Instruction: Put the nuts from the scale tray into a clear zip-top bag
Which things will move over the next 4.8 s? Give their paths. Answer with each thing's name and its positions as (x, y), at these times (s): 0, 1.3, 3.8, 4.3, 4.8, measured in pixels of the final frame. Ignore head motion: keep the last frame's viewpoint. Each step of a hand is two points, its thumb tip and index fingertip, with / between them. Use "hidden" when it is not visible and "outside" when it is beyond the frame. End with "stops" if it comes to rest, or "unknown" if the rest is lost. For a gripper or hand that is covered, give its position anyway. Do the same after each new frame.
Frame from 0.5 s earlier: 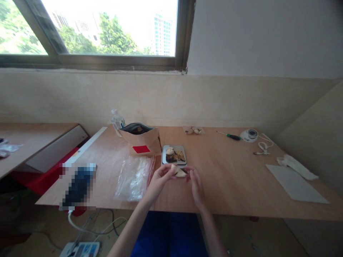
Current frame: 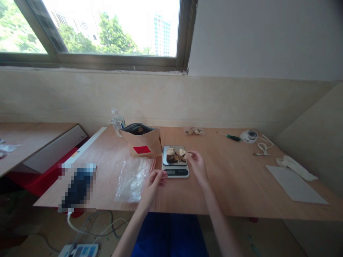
left hand: (164, 171)/(166, 174) (142, 183)/(145, 185) unknown
right hand: (187, 154)/(188, 153) (199, 157)/(196, 156) stops

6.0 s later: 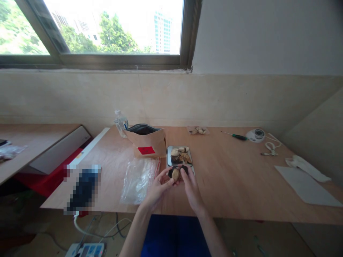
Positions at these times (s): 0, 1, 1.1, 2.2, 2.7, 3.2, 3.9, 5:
pale cream nut slice: (182, 149) (185, 147) (192, 148) hidden (212, 158) (215, 158) stops
tan oblong nut with dark end: (175, 174) (178, 181) (180, 183) (196, 200) (207, 176) (212, 172) stops
dark oval nut slice: (171, 173) (174, 179) (176, 180) (191, 197) (205, 177) stops
small dark-edged nut piece: (184, 169) (195, 148) (203, 151) hidden hidden (221, 162) stops
wrinkled brown nut piece: hidden hidden hidden hidden (186, 151) (186, 151) (186, 151) (196, 153)
left hand: (175, 179)/(174, 167) (178, 187)/(175, 176) (180, 188)/(176, 176) (195, 208)/(192, 191) (211, 180)/(209, 172) (203, 189)/(207, 188) (151, 179)/(151, 178) (148, 178)/(150, 174)
right hand: (182, 169)/(178, 167) (189, 149)/(188, 148) (196, 151)/(195, 149) (190, 146)/(187, 145) (214, 162)/(214, 159) (234, 181)/(228, 178) (200, 183)/(197, 179) (202, 153)/(200, 154)

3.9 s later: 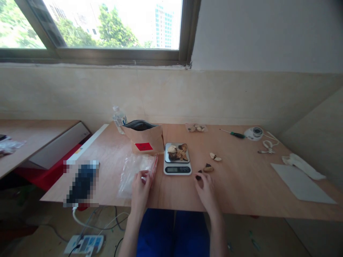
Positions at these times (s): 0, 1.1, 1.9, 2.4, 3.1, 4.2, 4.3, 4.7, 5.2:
tan oblong nut with dark end: (208, 169) (208, 169) (200, 159) (186, 145) (185, 148) (185, 148) (185, 148) (188, 150) (202, 160)
wrinkled brown nut piece: (183, 148) (194, 150) stops
right hand: (196, 179)/(193, 175) (200, 150)/(198, 151) (200, 161)/(198, 158) (187, 147)/(183, 144) (195, 169)/(195, 162) (204, 167)/(200, 162) (196, 159)/(191, 153) (193, 152)/(191, 150) (206, 171)/(204, 168)

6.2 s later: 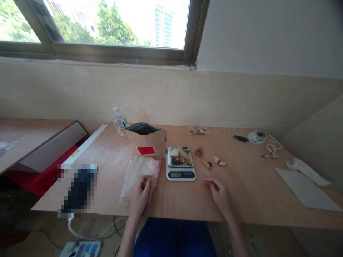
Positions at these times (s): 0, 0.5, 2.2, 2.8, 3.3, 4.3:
clear zip-top bag: (140, 179) (140, 180) (159, 175) (166, 177) (168, 175) (169, 175)
bunch of brown nut pieces: (181, 159) (181, 159) (184, 161) (170, 169) (168, 173) (169, 172)
left hand: (150, 179)/(152, 178) (144, 179)/(147, 174) (153, 173)/(153, 165) (163, 170)/(164, 162) (160, 171)/(157, 162) (163, 171)/(161, 163)
right hand: (210, 183)/(204, 181) (208, 182)/(203, 181) (182, 159)/(181, 158) (169, 169)/(164, 162) (174, 151)/(175, 145) (172, 155)/(169, 151)

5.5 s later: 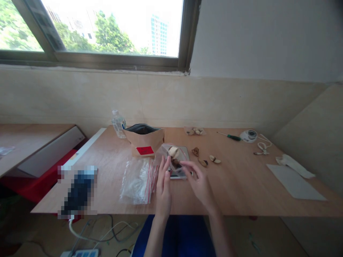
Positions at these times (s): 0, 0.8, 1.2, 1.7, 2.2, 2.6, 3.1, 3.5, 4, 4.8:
clear zip-top bag: (171, 159) (179, 175) (176, 178) (180, 180) (181, 182) stops
bunch of brown nut pieces: (175, 163) (180, 180) (176, 183) (182, 183) (185, 186) (187, 185) (186, 185) (187, 183) (188, 184) (189, 185)
round cream nut pieces: (174, 152) (179, 172) (182, 179) (189, 176) (189, 178) (187, 177) (186, 177) (188, 175) (188, 176) (189, 178)
left hand: (167, 173)/(168, 159) (164, 169)/(169, 164) (159, 170)/(165, 166) (164, 172)/(170, 171) (166, 171)/(169, 173) (168, 172)/(170, 172) (166, 170)/(167, 170) (168, 168)/(168, 167) (167, 170)/(167, 169) (171, 170)/(170, 169)
right hand: (184, 169)/(181, 163) (197, 174)/(191, 175) (192, 179)/(181, 177) (199, 169)/(195, 170) (196, 172)/(193, 172) (199, 169)/(195, 171) stops

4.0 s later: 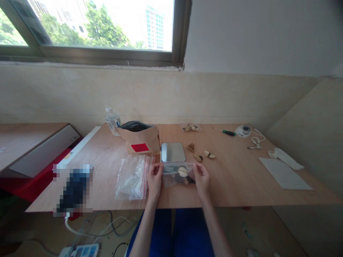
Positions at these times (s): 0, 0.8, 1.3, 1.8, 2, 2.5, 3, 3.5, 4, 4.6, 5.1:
left hand: (162, 165)/(162, 165) (165, 166)/(165, 165) (167, 167)/(167, 165) (168, 168)/(168, 167) (168, 168)/(167, 167) (170, 169)/(170, 168) (169, 169)/(169, 169) (169, 170)/(168, 170) (170, 171)/(171, 171) stops
right hand: (194, 165)/(193, 165) (192, 166)/(191, 165) (190, 166)/(188, 165) (192, 166)/(190, 165) (192, 166)/(190, 165) (189, 168)/(188, 167) (189, 168)/(188, 169) (186, 168)/(185, 168) (185, 170)/(183, 169) (184, 169)/(182, 169) (181, 171)/(180, 171)

